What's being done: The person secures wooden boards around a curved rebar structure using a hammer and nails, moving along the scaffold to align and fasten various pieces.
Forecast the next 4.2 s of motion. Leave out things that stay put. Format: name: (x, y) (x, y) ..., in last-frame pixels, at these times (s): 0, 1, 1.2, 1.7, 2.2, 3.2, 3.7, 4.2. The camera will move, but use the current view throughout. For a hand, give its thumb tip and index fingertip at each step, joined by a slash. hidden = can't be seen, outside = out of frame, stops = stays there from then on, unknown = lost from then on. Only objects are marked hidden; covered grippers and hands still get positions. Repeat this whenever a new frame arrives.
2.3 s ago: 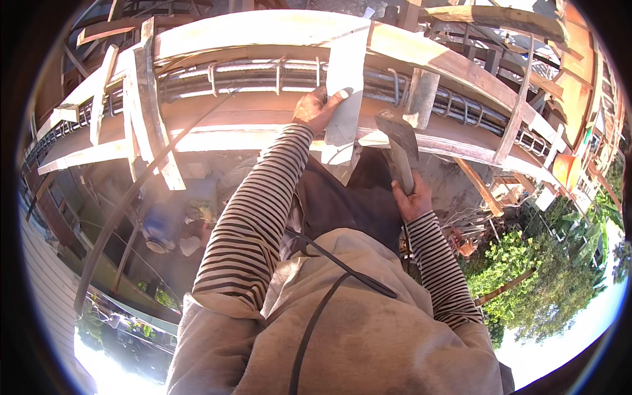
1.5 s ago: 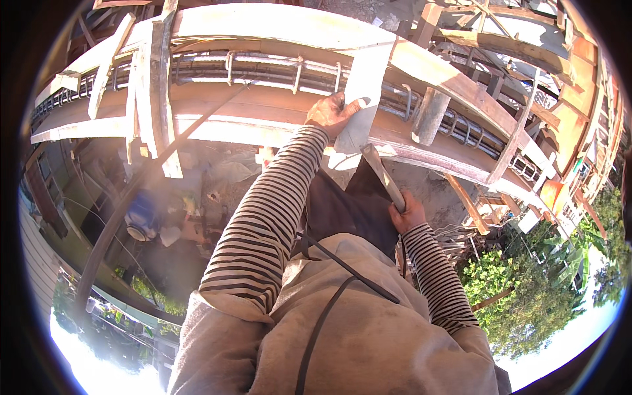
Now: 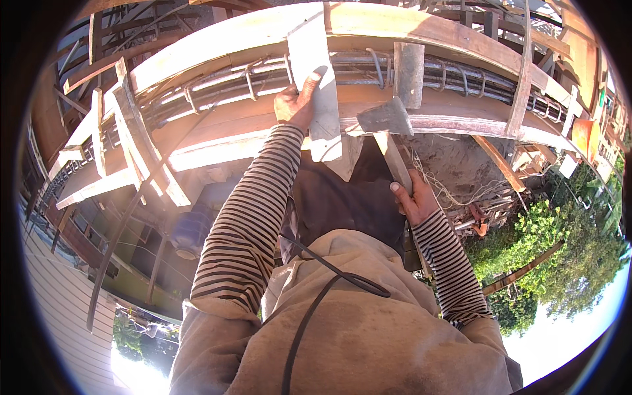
hatchet with wooden handle: (389, 143) (369, 113) (381, 99) (368, 137) (381, 145) (371, 148) (415, 98) (390, 90)
left hand: (317, 77)/(310, 90) (329, 75)/(320, 89) (329, 74)/(319, 88) (331, 74)/(318, 92) (329, 72)/(318, 89) (325, 75)/(312, 94) (241, 161)/(248, 158) (254, 129)/(269, 115)
right hand: (392, 184)/(398, 177) (398, 148)/(402, 145) (401, 154)/(405, 151) (392, 179)/(401, 161) (398, 183)/(404, 167) (392, 177)/(401, 165) (399, 135)/(409, 129) (384, 134)/(392, 121)

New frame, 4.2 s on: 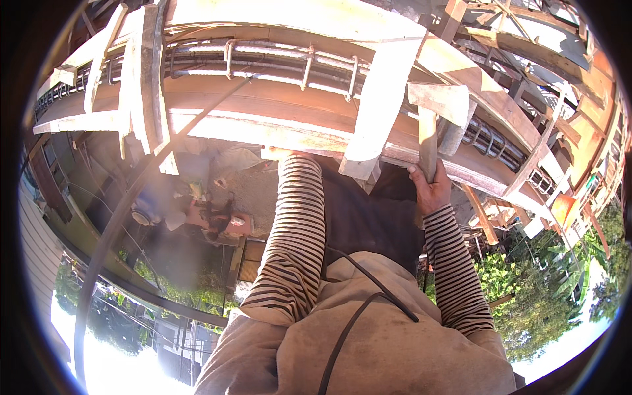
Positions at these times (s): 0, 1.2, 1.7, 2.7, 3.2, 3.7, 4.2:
hatchet with wooden handle: (430, 128) (413, 126) (393, 121) (408, 135) (387, 133) (393, 127) (390, 124)
steel nail: hidden (399, 187) (352, 184) (349, 183) (357, 195) (373, 191) (385, 193)
left hand: (275, 116)/(293, 107) (391, 170)/(401, 168) (360, 170)/(360, 164) (332, 164)/(340, 157) (341, 172)/(352, 170) (370, 182)/(379, 183) (386, 182)/(388, 174)
right hand: (412, 167)/(420, 156) (402, 187)/(408, 163) (391, 175)/(396, 161) (413, 188)/(417, 175) (389, 189)/(389, 169) (396, 185)/(399, 166) (395, 184)/(398, 166)

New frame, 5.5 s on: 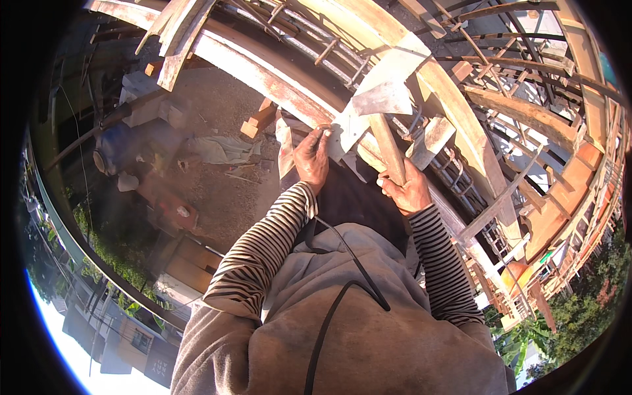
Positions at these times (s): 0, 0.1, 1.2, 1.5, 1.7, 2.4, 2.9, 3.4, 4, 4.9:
hatchet with wooden handle: (383, 131) (383, 132) (367, 156) (404, 144) (411, 143) (390, 142) (399, 135) (416, 140) (350, 195) (271, 165)
steel nail: (331, 129) (332, 129) (336, 132) (339, 141) stops
left hand: (327, 134)/(325, 128) (329, 135)/(327, 128) (332, 140)/(329, 126) (323, 144)/(313, 140) (319, 137)/(309, 134) (401, 1)/outside (388, 8)/(374, 3) (383, 16)/(390, 9) (386, 19)/(384, 10) (389, 13)/(385, 2)
right hand: (381, 180)/(387, 164) (382, 181)/(390, 165) (379, 188)/(390, 175) (399, 179)/(407, 173) (404, 175)/(409, 170) (379, 174)/(393, 168) (380, 168)/(391, 167) (389, 165)/(403, 164) (336, 225)/(336, 222) (291, 148)/(278, 144)

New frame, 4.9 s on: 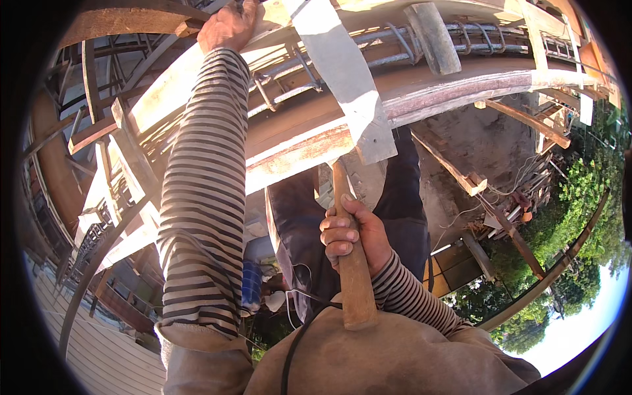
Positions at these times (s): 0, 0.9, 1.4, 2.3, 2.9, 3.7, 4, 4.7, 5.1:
hatchet with wooden handle: (348, 232) (393, 208) (508, 151) (514, 51) (515, 52) (523, 48) (529, 49) stops
left hand: (246, 9)/(232, 10) (248, 7)/(233, 22) (230, 19)/(212, 34) (247, 2)/(227, 18) (247, 6)/(235, 13) (254, 4)/(244, 4) outside/(221, 11) outside/(229, 0) outside/(228, 3)
right hand: (344, 199)/(331, 210) (389, 206)/(380, 214) (509, 182)/(514, 168) (493, 72)/(506, 77) (495, 67)/(509, 71) (501, 65)/(514, 69) (503, 65)/(516, 70) (502, 66)/(514, 72) (502, 66)/(511, 72)

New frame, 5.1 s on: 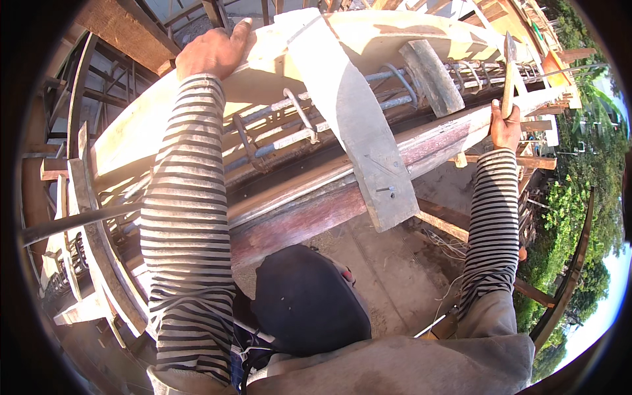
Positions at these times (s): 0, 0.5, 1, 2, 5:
hatchet with wooden handle: (510, 77) (480, 196) (441, 222) (526, 217) (517, 240)
right hand: (490, 102)/(498, 108) (446, 237)/(451, 221) (445, 280)/(435, 264) (474, 298)/(475, 264) (460, 295)/(453, 272)

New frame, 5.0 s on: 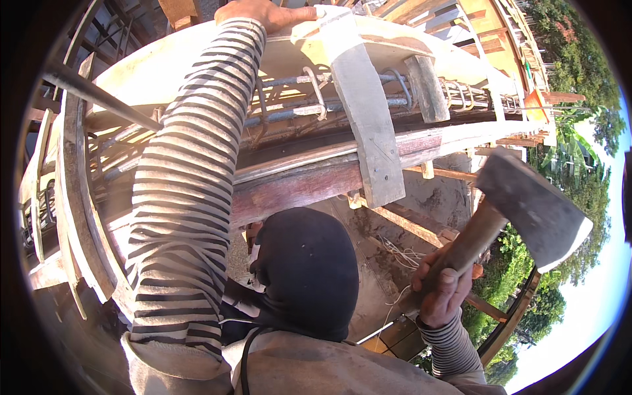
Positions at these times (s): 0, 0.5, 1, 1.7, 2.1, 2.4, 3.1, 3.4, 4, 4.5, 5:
hatchet with wooden handle: (491, 225) (403, 189) (472, 104) (453, 91) (452, 90) (459, 88) (475, 82) (485, 85) (480, 87) (466, 70) (467, 90)
right hand: (444, 267)/(433, 252) (410, 241)/(406, 238) (457, 131)/(466, 134) (452, 123)/(466, 121) (452, 119)/(466, 120) (453, 115)/(467, 120) (469, 108)/(482, 119) (473, 107)/(484, 120) (473, 110)/(483, 123) (464, 99)/(478, 96) (417, 102)/(438, 86)

